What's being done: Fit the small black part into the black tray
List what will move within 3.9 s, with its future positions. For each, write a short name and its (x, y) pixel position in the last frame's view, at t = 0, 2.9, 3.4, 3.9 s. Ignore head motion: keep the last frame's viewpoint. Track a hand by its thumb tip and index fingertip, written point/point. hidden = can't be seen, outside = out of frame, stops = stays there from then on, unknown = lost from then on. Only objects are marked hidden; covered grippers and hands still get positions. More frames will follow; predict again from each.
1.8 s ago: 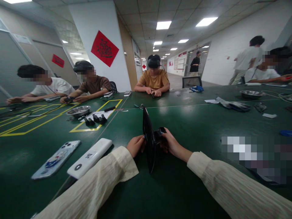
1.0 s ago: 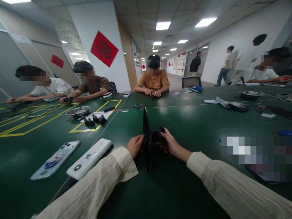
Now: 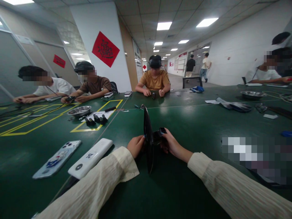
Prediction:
small black bracket part: (159, 137) (160, 132) (162, 130) (160, 128)
right hand: (161, 133)/(159, 130) (157, 134)/(161, 123) (159, 134)/(160, 121) (158, 132)/(157, 120)

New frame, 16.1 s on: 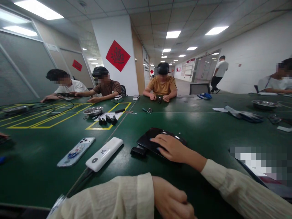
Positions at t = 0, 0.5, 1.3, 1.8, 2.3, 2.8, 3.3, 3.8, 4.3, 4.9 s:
glossy black tray: (161, 141) (163, 142) (167, 141) (163, 146) (163, 146) (164, 146) (163, 146) (164, 145) (168, 150) (168, 150)
small black bracket part: (139, 151) (135, 154) (133, 145) (167, 129) (165, 131) (164, 133) (165, 133) (165, 133) hidden hidden
right hand: (161, 149)/(152, 141) (135, 161)/(132, 153) (136, 142)/(130, 136) (165, 125)/(159, 125) (163, 127)/(157, 123) (159, 131)/(154, 126) (179, 128)/(183, 132) (179, 129)/(179, 131) (165, 147)/(151, 141) (160, 133)/(153, 123)

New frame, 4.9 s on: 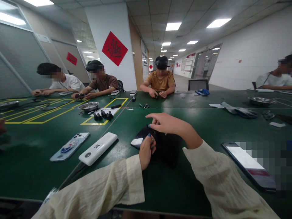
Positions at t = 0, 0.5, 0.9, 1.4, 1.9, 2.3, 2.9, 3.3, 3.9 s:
glossy black tray: (160, 145) (160, 143) (162, 137) (163, 140) stops
small black bracket part: hidden (161, 129) (170, 129) hidden hidden hidden hidden hidden hidden
left hand: (150, 134)/(153, 143) (142, 132)/(145, 143) (142, 128)/(144, 137) (150, 132)/(150, 135) (156, 136)/(155, 135) stops
right hand: (152, 128)/(145, 119) (156, 125)/(154, 124) (168, 124)/(165, 123) (169, 135)/(167, 134) (172, 134)/(171, 134) stops

